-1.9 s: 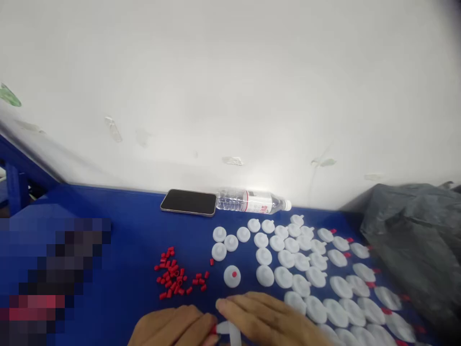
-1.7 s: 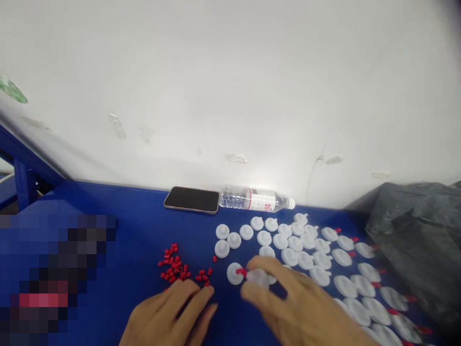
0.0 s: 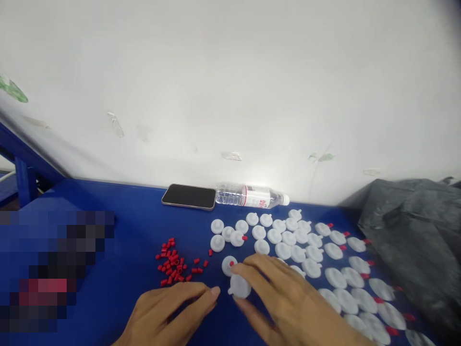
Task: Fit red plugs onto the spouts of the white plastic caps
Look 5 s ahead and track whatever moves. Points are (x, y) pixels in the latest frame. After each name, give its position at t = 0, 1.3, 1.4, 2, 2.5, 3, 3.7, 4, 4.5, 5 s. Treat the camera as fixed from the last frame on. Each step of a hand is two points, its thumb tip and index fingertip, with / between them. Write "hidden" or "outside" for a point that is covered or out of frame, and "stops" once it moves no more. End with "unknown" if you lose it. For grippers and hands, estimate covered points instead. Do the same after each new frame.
white plastic spout cap: (240, 285) (236, 299) (248, 291) (256, 270) (251, 283) stops
white plastic spout cap: (262, 247) (262, 247) (262, 247) (262, 247) (261, 248) (250, 253) (239, 297) (237, 305) (228, 329) (237, 299)
small red plug: hidden (225, 314) (237, 293) (260, 269) (255, 282) stops
small red plug: hidden hidden hidden hidden hidden hidden (218, 297) (217, 303) (214, 314) (222, 310)
right hand: (238, 290)/(230, 268) (240, 304)/(223, 297) (249, 283)/(235, 280) (255, 269)/(255, 268) (271, 250)/(261, 246) (257, 259)/(248, 244) (239, 305)/(227, 278) (238, 311)/(225, 282) unknown

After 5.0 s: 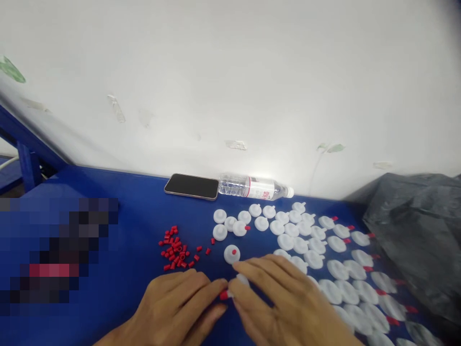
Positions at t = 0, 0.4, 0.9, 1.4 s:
white plastic spout cap: (239, 285) (278, 241) (257, 246) (257, 246)
white plastic spout cap: (282, 257) (282, 257) (282, 257) (267, 260)
small red plug: (224, 295) (264, 239) (263, 242) hidden
left hand: (214, 296)/(223, 290) (196, 255)/(200, 253) (202, 260)/(207, 260) (190, 278)/(215, 277)
right hand: (243, 297)/(224, 286) (273, 237)/(264, 239) (287, 262)/(282, 255) (274, 263)/(255, 247)

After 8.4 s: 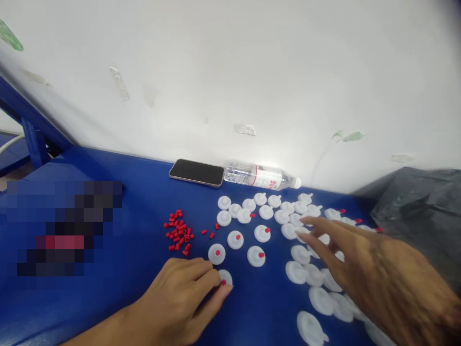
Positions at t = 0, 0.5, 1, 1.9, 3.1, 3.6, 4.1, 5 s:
white plastic spout cap: (290, 231) (287, 249) (283, 242) hidden (231, 309) (242, 310) (251, 312) (235, 273)
small red plug: hidden hidden (212, 236) hidden (219, 305) (224, 309) (230, 313) (227, 285)
left hand: (222, 281)/(217, 302) (201, 235)/(210, 227) (200, 240)/(211, 240) (222, 287)/(232, 288) (199, 294)/(229, 318) unknown

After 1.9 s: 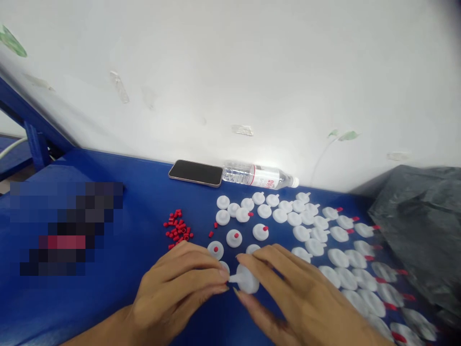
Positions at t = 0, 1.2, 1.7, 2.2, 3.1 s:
white plastic spout cap: hidden (228, 303) (239, 305) (248, 307) (233, 271)
small red plug: hidden (217, 301) (222, 305) (228, 309) (226, 283)
left hand: (219, 282)/(229, 284) (197, 290)/(226, 312) unknown

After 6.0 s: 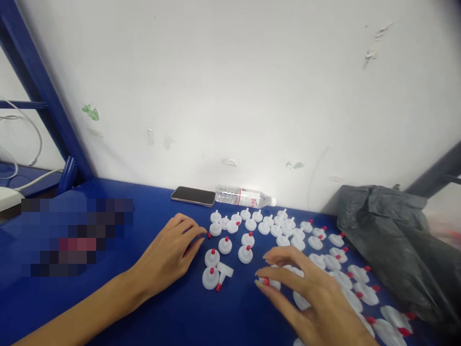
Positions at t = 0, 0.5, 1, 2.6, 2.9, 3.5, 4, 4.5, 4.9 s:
white plastic spout cap: (225, 271) (225, 271) (225, 271) (228, 273) (231, 276) (226, 282) stops
white plastic spout cap: (272, 282) (254, 292) stops
white plastic spout cap: hidden hidden hidden (267, 248) (268, 251) (255, 254) stops
white plastic spout cap: hidden hidden hidden outside outside outside (300, 311) (282, 279) (271, 260)
small red plug: (218, 287) (218, 287) (218, 287) hidden (229, 294) (228, 275) stops
small red plug: hidden hidden hidden (253, 245) (270, 244) (259, 248) stops
left hand: (199, 235)/(206, 234) (209, 236)/(206, 235) (209, 234)/(211, 233) (226, 276)/(242, 264) (219, 270)/(240, 270) (206, 245)/(221, 245) (193, 237)/(191, 234) (189, 241)/(186, 240) (195, 239)/(195, 238)

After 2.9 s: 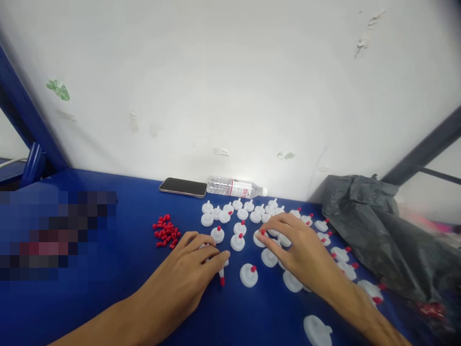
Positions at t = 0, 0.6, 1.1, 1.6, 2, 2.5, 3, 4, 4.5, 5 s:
white plastic spout cap: (261, 237) (248, 241) stops
white plastic spout cap: (316, 331) (316, 331) (292, 291) (274, 263) (263, 245) (253, 261) (247, 272) (247, 283) (269, 243) (257, 250)
small red plug: (222, 281) (221, 263) stops
small red plug: (263, 231) (252, 234) stops
small red plug: hidden hidden hidden hidden hidden hidden (230, 271) (232, 281) (268, 244) (260, 244)
left hand: (211, 258)/(233, 257) (198, 234)/(214, 233) (184, 228)/(182, 225) (180, 232)/(176, 232) (186, 230)/(186, 229) (218, 250)/(229, 255) (228, 267)/(250, 265) (218, 282)/(243, 295) (179, 229)/(198, 214) (178, 225)/(183, 229)
right hand: (263, 233)/(260, 235) (305, 249)/(289, 240) unknown

